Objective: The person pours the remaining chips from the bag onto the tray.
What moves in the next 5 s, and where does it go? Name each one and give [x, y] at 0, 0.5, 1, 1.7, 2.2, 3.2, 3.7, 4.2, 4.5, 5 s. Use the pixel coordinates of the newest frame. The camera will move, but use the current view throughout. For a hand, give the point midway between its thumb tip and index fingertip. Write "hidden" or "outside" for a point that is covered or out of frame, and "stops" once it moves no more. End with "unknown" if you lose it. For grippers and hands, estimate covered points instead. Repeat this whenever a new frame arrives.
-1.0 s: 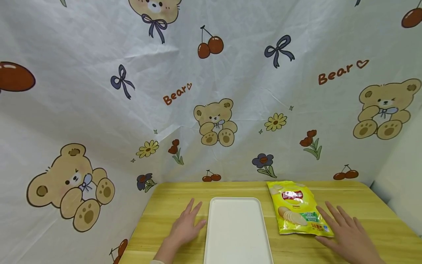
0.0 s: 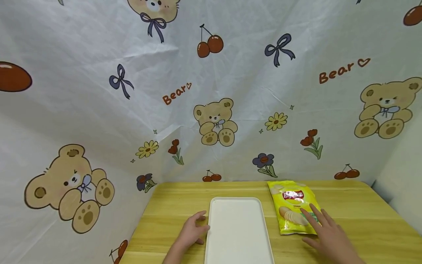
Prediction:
right hand: [305, 226] [293, 227] [284, 226] [278, 225] [280, 224] [287, 222] [287, 223] [290, 223] [291, 224] [294, 225]

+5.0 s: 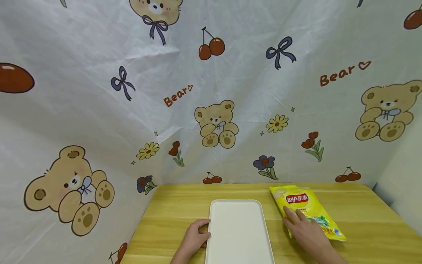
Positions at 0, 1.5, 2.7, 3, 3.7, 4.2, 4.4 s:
yellow Lay's chip bag: [305, 210] [291, 210] [280, 217] [278, 217] [264, 220] [256, 223] [253, 224]
right hand: [295, 228] [280, 246] [270, 258] [267, 258] [260, 262] [255, 263] [253, 263]

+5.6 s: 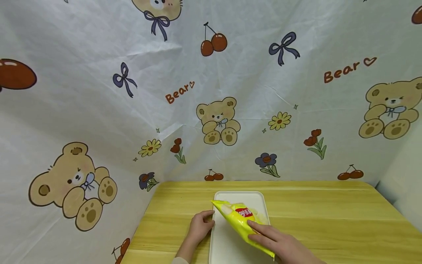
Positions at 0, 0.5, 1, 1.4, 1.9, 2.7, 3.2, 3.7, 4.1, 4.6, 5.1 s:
yellow Lay's chip bag: [247, 222] [245, 220] [253, 219] [255, 221] [257, 222] [259, 217] [260, 212] [259, 211] [260, 206] [259, 210] [260, 206]
right hand: [256, 251] [262, 238] [261, 229] [262, 223] [264, 221] [270, 206] [269, 198] [267, 195] [268, 194] [267, 194] [268, 190]

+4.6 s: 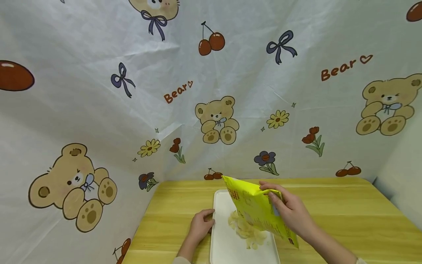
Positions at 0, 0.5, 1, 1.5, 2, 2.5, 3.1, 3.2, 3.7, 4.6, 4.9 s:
yellow Lay's chip bag: [259, 208] [260, 204] [260, 209] [262, 209] [266, 210] [268, 210] [275, 208] [276, 208] [282, 206] [293, 203] [299, 203]
right hand: [267, 192] [268, 188] [268, 190] [269, 192] [272, 193] [276, 193] [284, 191] [286, 191] [291, 190] [303, 193] [309, 194]

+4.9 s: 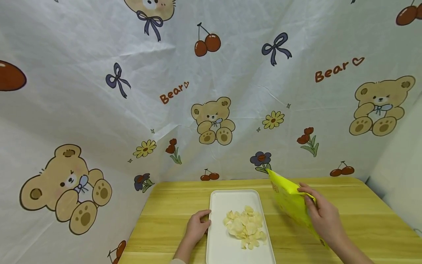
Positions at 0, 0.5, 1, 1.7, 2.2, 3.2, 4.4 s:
yellow Lay's chip bag: [294, 202] [297, 201] [299, 200] [293, 207] [303, 219] stops
right hand: [304, 193] [307, 195] [309, 199] [301, 217] [291, 233] [282, 237] [280, 236]

